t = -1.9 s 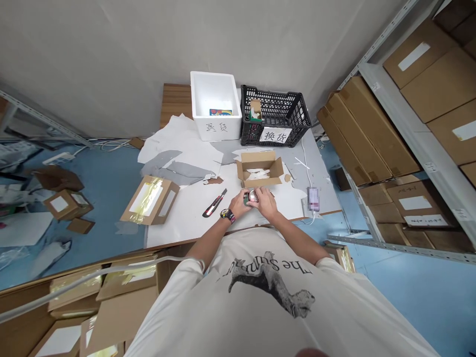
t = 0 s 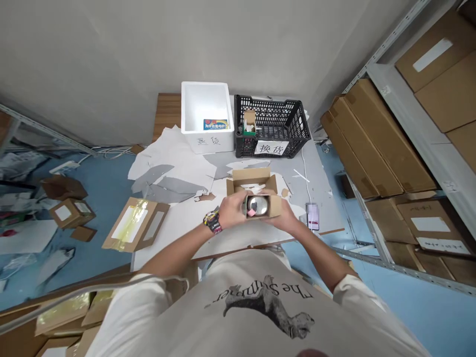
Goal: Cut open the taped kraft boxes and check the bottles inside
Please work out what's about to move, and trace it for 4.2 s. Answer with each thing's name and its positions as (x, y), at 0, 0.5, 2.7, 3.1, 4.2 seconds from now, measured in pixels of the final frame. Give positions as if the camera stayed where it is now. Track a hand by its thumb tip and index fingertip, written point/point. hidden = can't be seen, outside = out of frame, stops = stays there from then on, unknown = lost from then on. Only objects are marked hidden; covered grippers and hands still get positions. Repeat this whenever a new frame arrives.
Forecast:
pink bottle with steel lid: (258, 206) (272, 111) hidden hidden hidden
small green product box: (260, 206) (271, 115) (260, 128) stops
open kraft box with white padding: (251, 184) (251, 184) (405, 354) hidden hidden
kraft box with yellow tape: (136, 225) (136, 225) (136, 225) (136, 225) (165, 220)
left hand: (257, 212)/(254, 196) (271, 122)/(269, 101) (362, 314)/(362, 305) (293, 264)/(291, 255) unknown
right hand: (257, 217)/(259, 194) (266, 118)/(271, 107) unknown

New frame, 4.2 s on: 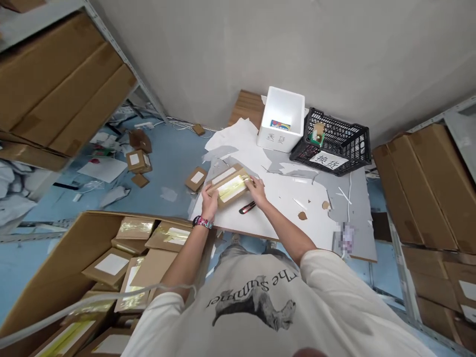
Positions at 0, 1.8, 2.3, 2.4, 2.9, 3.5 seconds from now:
kraft box with yellow tape: (231, 185) (295, 217) (300, 212) (306, 212) (297, 209) (296, 207)
right hand: (247, 181)/(248, 177) (309, 220)/(307, 220) (318, 213)/(313, 216) (320, 215)/(316, 218) (308, 218)/(310, 207) (313, 211)/(309, 206)

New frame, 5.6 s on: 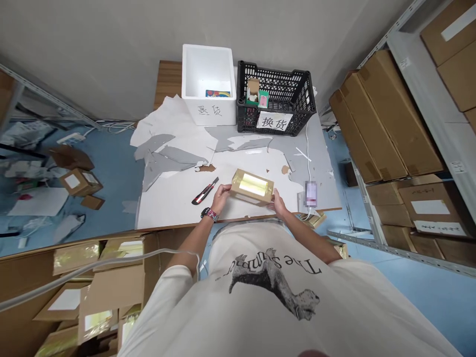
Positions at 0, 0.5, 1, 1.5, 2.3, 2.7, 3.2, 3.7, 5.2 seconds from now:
kraft box with yellow tape: (252, 187) (248, 185) (249, 185) (247, 185) (245, 180) stops
red and black utility knife: (205, 191) (205, 191) (205, 186) (267, 183) (273, 175) (238, 177) (241, 177) (249, 177) (244, 179)
left hand: (230, 191)/(230, 189) (229, 193)/(226, 195) (210, 185)/(205, 190) (242, 187)/(239, 181) (235, 192)/(227, 169) stops
right hand: (271, 189)/(267, 195) (262, 188)/(266, 188) (269, 185)/(270, 184) (260, 177)/(260, 179) (268, 171)/(267, 170) (241, 181)/(238, 178) (244, 182)/(242, 180) (252, 184)/(250, 181) (248, 182)/(249, 181)

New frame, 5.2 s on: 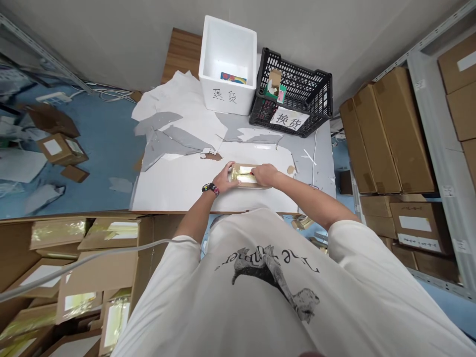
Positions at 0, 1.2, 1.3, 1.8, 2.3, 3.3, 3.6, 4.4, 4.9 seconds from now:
red and black utility knife: (253, 174) (282, 181) (280, 181) (288, 185) (275, 185) (276, 183) (269, 183) (270, 183) (278, 190)
right hand: (256, 177)/(256, 176) (288, 184)/(283, 182) (288, 185)/(284, 183) (289, 188)/(287, 186) (279, 190)/(277, 182) (279, 189)/(278, 180) (271, 188)/(271, 179) (271, 189)/(273, 179) (279, 196)/(280, 188)

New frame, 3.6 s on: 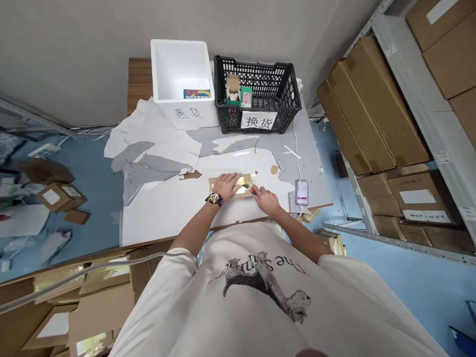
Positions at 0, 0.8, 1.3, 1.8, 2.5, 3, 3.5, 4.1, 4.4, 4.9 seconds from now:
red and black utility knife: (252, 190) (253, 191) (262, 196) (255, 188) (256, 188) (274, 176) (270, 184) (256, 183) (270, 184) (263, 186)
left hand: (241, 184)/(243, 174) (241, 182)/(243, 174) (244, 183)/(246, 175) (244, 176)/(245, 173) (244, 181)/(247, 175) (244, 183)/(247, 178) (245, 193)/(247, 187) (251, 196)/(247, 186) stops
right hand: (255, 196)/(254, 186) (255, 197)/(255, 186) (263, 202)/(264, 193) (256, 193)/(256, 185) (258, 194)/(258, 183) (273, 184)/(272, 176) (272, 185)/(268, 184) (243, 186)/(251, 182) (262, 182)/(266, 184) (258, 190)/(264, 190)

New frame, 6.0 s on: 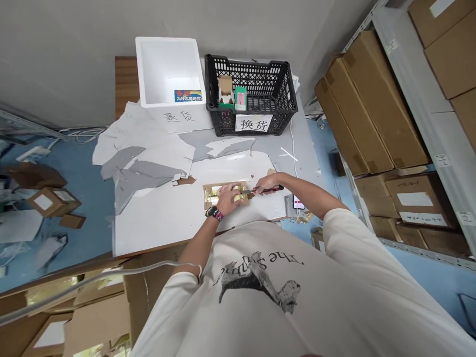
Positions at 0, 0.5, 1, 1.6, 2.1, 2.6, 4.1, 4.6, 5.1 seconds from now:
kraft box with yellow tape: (225, 195) (225, 196) (224, 195) (225, 196) (225, 196) (225, 196) (226, 196) (227, 196) (238, 197)
red and black utility knife: (263, 189) (264, 194) (265, 192) (264, 194) (263, 195) (262, 196) (272, 193) (183, 195) (208, 206)
left hand: (242, 200)/(239, 200) (242, 200)/(240, 199) (245, 197)/(243, 196) (243, 197)/(243, 198) (244, 197)/(242, 198) (244, 198)/(243, 199) (245, 199)/(244, 192) (195, 201)/(196, 196) (207, 206)/(208, 203)
right hand: (254, 198)/(261, 195) (254, 199)/(262, 197) (255, 199)/(263, 197) (253, 200)/(261, 199) (254, 201)/(261, 200) (254, 201)/(261, 200) (266, 185)/(266, 193) (219, 209)/(218, 194) (226, 209)/(229, 196)

